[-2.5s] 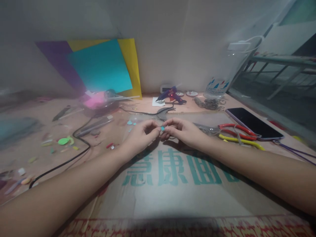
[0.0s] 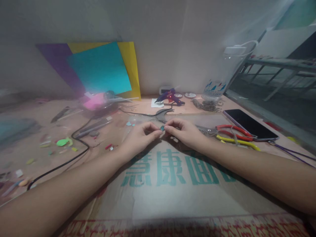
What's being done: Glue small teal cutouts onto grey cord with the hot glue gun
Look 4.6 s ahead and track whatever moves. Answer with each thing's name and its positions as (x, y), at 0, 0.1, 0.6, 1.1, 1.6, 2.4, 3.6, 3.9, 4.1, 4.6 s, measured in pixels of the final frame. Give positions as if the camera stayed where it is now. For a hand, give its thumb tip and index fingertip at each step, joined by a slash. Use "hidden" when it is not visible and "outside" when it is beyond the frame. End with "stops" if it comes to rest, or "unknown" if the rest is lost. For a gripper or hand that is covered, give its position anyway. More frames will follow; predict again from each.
left hand: (162, 131)/(159, 135) (163, 133)/(159, 136) (163, 134)/(160, 137) (164, 134)/(161, 137) (166, 137)/(163, 139) (163, 133)/(158, 130) (162, 126)/(160, 126) (161, 131)/(160, 133) (161, 130)/(159, 133) (158, 124)/(160, 131)
right hand: (164, 128)/(165, 131) (164, 128)/(165, 131) (164, 127)/(162, 128) (167, 122)/(165, 130) (163, 130)/(164, 132) (163, 130)/(165, 130) (165, 128)/(161, 130) (164, 128)/(163, 131) (165, 124)/(164, 131) (165, 127)/(164, 129)

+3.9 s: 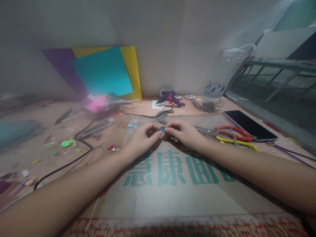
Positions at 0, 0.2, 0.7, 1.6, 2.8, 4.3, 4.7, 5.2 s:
left hand: (162, 131)/(161, 134) (162, 131)/(160, 134) (159, 125)/(161, 132) (164, 133)/(161, 132) stops
right hand: (165, 129)/(164, 132) (166, 125)/(165, 132) (165, 128)/(165, 130) (165, 129)/(165, 131) (164, 129)/(164, 133) (164, 129)/(163, 131) (164, 130)/(165, 132) (192, 110)/(190, 113)

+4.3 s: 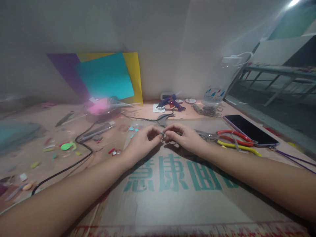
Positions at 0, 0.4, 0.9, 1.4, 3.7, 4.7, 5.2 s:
dark blue hot glue gun: (170, 102) (170, 102) (170, 102) (168, 100) (193, 133) stops
right hand: (166, 133)/(164, 134) (165, 134)/(167, 135) (193, 115)/(191, 117) (168, 108)/(170, 105) (185, 138)/(185, 137) (187, 138)/(192, 138) (181, 140)/(185, 138)

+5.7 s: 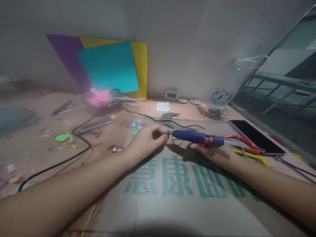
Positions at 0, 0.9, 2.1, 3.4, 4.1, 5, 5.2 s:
small teal cutout on grey cord loop: (166, 133) (168, 132) (169, 132) (173, 131) (171, 134) stops
dark blue hot glue gun: (200, 138) (222, 106) (177, 101) stops
right hand: (188, 144)/(192, 144) (214, 109)/(201, 116) (185, 112)/(183, 112) (176, 131)/(175, 132) (173, 134)/(174, 136) stops

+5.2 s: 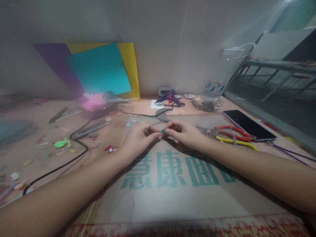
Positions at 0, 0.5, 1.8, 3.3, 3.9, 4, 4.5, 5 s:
left hand: (160, 133)/(158, 136) (161, 134)/(161, 137) (161, 135)/(162, 138) (163, 139)/(162, 143) (164, 136)/(162, 139) (164, 136)/(163, 140) (163, 135)/(162, 140) (163, 138)/(163, 142)

